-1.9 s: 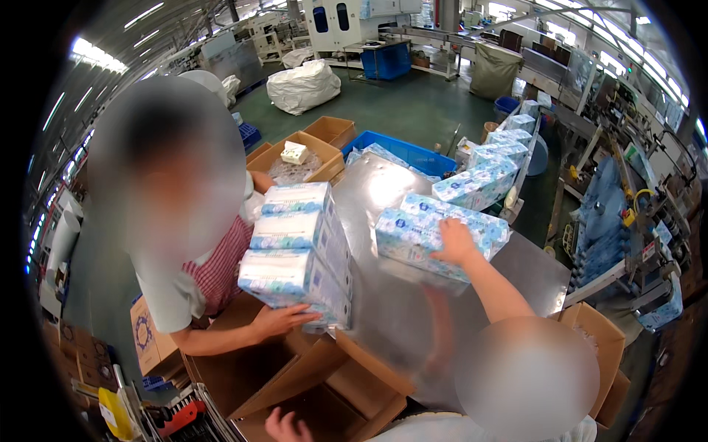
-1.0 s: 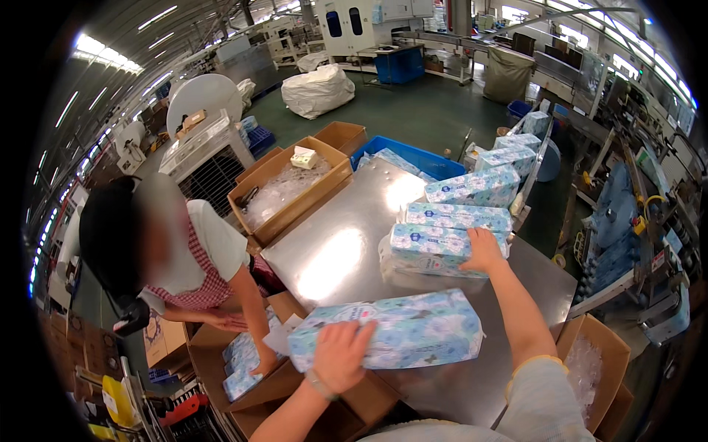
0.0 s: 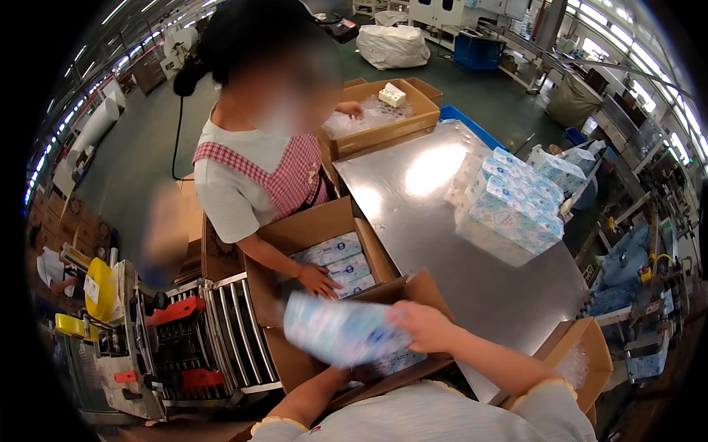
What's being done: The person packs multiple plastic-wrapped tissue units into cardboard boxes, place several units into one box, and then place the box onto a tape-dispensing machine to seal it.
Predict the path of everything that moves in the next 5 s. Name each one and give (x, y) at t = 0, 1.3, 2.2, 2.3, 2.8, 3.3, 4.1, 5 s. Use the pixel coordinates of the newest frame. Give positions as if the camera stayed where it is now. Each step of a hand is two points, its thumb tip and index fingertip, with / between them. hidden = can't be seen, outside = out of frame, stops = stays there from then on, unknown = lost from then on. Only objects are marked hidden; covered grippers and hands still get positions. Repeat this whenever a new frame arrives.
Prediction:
blue floral tissue pack: (343, 329) (392, 344) (392, 344) (392, 344) hidden hidden hidden hidden
blue floral tissue pack: (511, 221) (502, 242) (393, 326) (373, 357) (381, 368) (385, 360) stops
blue floral tissue pack: (520, 192) (482, 218) (490, 299) (475, 301) (362, 328) (363, 317) stops
small clear plastic hook: hidden hidden hidden hidden hidden hidden (551, 398) (380, 317)
left hand: (372, 382)/(364, 366) (497, 275)/(507, 261) (376, 370)/(358, 340) (365, 382)/(355, 353) (386, 378)/(377, 355) (354, 359)/(346, 330) (377, 329)/(376, 323) (352, 339)/(351, 331)
right hand: (403, 338)/(380, 309) (502, 220)/(504, 201) (527, 298)/(511, 293) (514, 296)/(498, 291) (369, 329)/(341, 331) (480, 319)/(480, 306) (549, 397)/(555, 393) (384, 321)/(380, 315)

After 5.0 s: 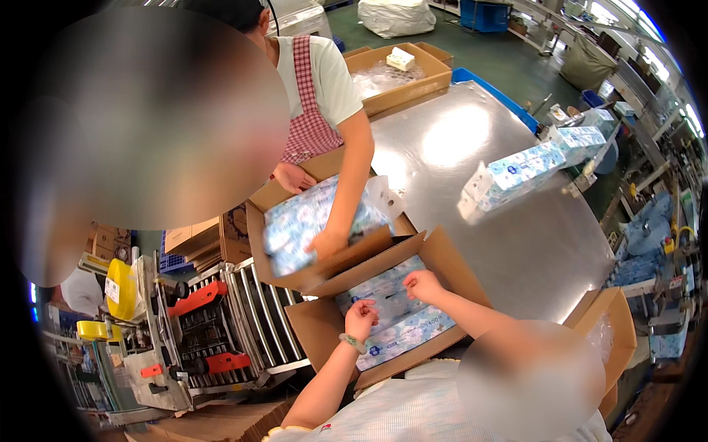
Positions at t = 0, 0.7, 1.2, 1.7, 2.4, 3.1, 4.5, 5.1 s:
blue floral tissue pack: (518, 175) (473, 187) (471, 201) (424, 259) (414, 321) (414, 332) hidden hidden
blue floral tissue pack: (575, 144) (575, 144) (537, 183) (528, 250) (381, 281) (381, 274) (266, 311) hidden
brown cardboard box: (387, 315) (387, 315) (387, 315) (387, 315) (387, 315) (387, 315) (269, 335) (264, 341)
left hand: (375, 311)/(374, 303) (440, 252)/(441, 231) (457, 219)/(472, 191) (395, 300)/(377, 264) (392, 328)/(380, 299) (387, 328)/(372, 303) (286, 376)/(270, 348) (252, 308)/(244, 311)
right hand: (407, 291)/(403, 285) (477, 205)/(467, 171) (533, 168)/(540, 169) (516, 255)/(527, 212) (395, 301)/(359, 297) (383, 300)/(361, 289) (294, 339)/(288, 308) (318, 328)/(328, 318)

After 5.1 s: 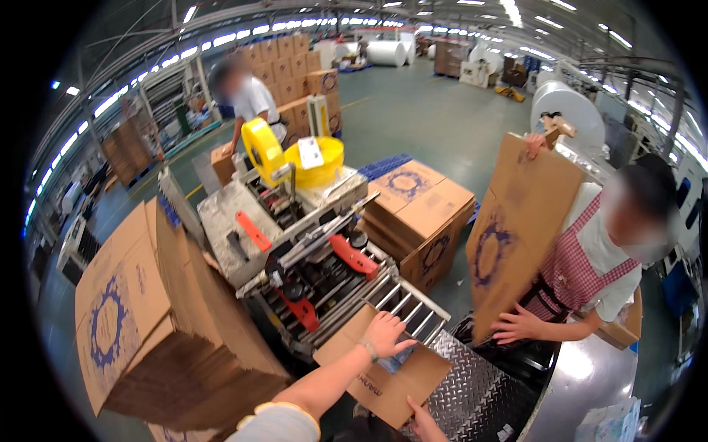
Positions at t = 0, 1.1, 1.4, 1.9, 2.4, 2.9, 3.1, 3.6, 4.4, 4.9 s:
brown cardboard box: (382, 365) (339, 275) (314, 272) (314, 272) (314, 272) hidden hidden hidden hidden hidden
brown cardboard box: (120, 304) (120, 304) (120, 304) (102, 319) outside outside (466, 433) (446, 438) (484, 441) outside
left hand: (413, 342)/(399, 332) (338, 290)/(342, 279) (237, 335)/(233, 320) (154, 359)/(150, 351) unknown
right hand: (411, 398)/(416, 395) (379, 289)/(388, 293) (373, 350)/(370, 358) (393, 392)/(390, 392) outside/(415, 411) outside outside/(510, 440) outside outside outside

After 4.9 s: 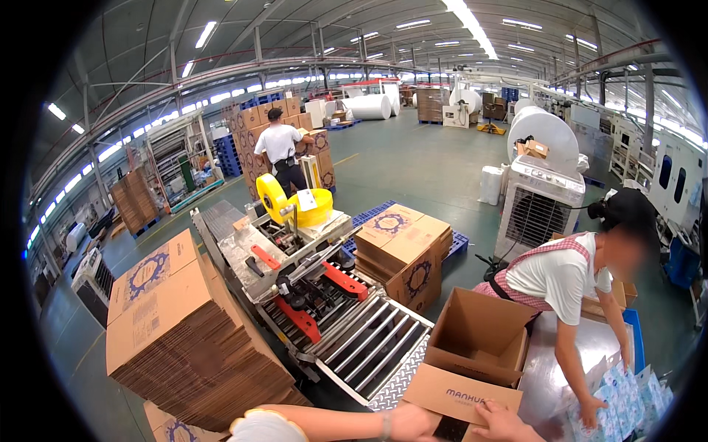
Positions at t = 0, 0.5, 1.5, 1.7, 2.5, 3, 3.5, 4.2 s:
brown cardboard box: (459, 409) (393, 393) (425, 401) (444, 409) (436, 423) stops
blue floral tissue pack: hidden hidden hidden hidden (577, 411) (560, 428) (511, 405) outside
blue floral tissue pack: hidden hidden hidden hidden (620, 424) (611, 432) outside (458, 410)
left hand: (427, 440)/(423, 427) (308, 347)/(313, 356) (391, 392)/(388, 389) (386, 390)/(378, 385) (544, 425)/(561, 421) (550, 430)/(571, 432) (478, 418)/(487, 387) outside/(394, 435)
right hand: (475, 422)/(477, 406) (447, 414)/(444, 414) (518, 433)/(529, 419) (539, 417)/(552, 406) outside (609, 416)/(610, 421) outside (446, 418)/(443, 390)

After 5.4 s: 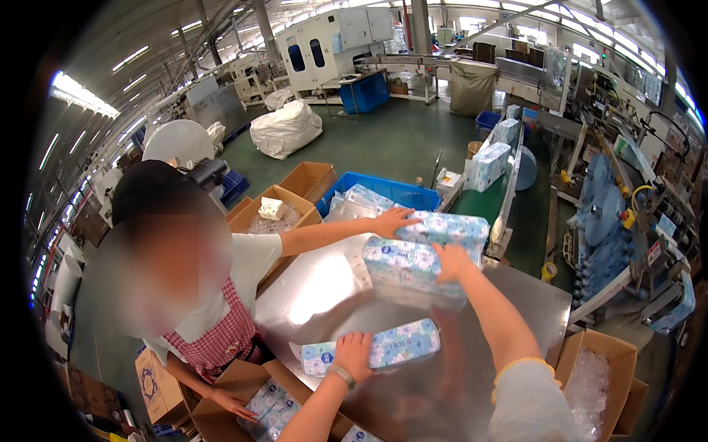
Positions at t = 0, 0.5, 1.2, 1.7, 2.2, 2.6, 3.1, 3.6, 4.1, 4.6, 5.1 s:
blue floral tissue pack: (371, 348) (320, 415) outside outside stops
blue floral tissue pack: (412, 266) (462, 352) outside (329, 438) stops
small clear plastic hook: hidden hidden hidden hidden hidden (583, 426) outside outside hidden hidden hidden
left hand: (373, 367)/(372, 337) outside/(268, 440) outside outside outside/(335, 441) outside outside outside outside (331, 439)/(323, 432) outside
right hand: (440, 280)/(438, 246) (461, 369)/(483, 327) outside outside (562, 424)/(576, 419) (579, 431)/(583, 424) outside outside outside outside (437, 430)/(427, 422)

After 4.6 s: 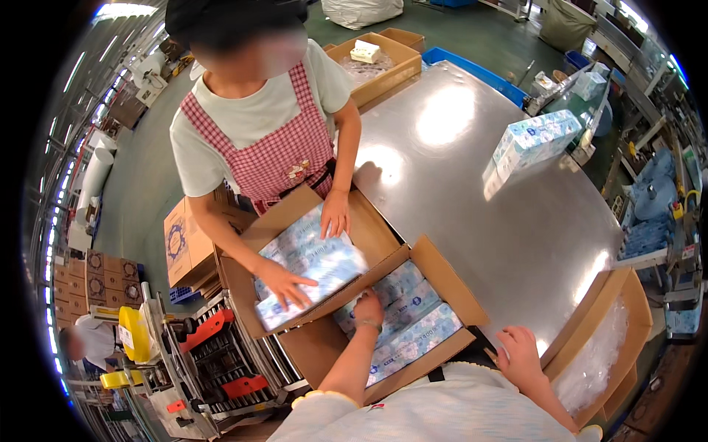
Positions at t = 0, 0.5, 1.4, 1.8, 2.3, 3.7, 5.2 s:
brown cardboard box: (387, 326) (387, 326) (387, 326) (387, 326) (387, 326) (387, 326) (273, 364)
blue floral tissue pack: (533, 144) (533, 144) (473, 187) (485, 163) (394, 292) (399, 349) hidden
blue floral tissue pack: (586, 88) (586, 88) (586, 88) (587, 129) (574, 256) (334, 325) (210, 376)
left hand: (376, 301)/(369, 291) (376, 313)/(369, 308) (442, 228)/(443, 179) (427, 208)/(425, 166) (355, 345)/(329, 311) (366, 333)/(340, 316) (267, 369)/(239, 349)
right hand: (502, 349)/(500, 335) (524, 291)/(519, 278) (470, 156)/(476, 127) (512, 155)/(521, 156) (500, 255)/(507, 208) (382, 315)/(365, 291) (302, 368)/(293, 335)

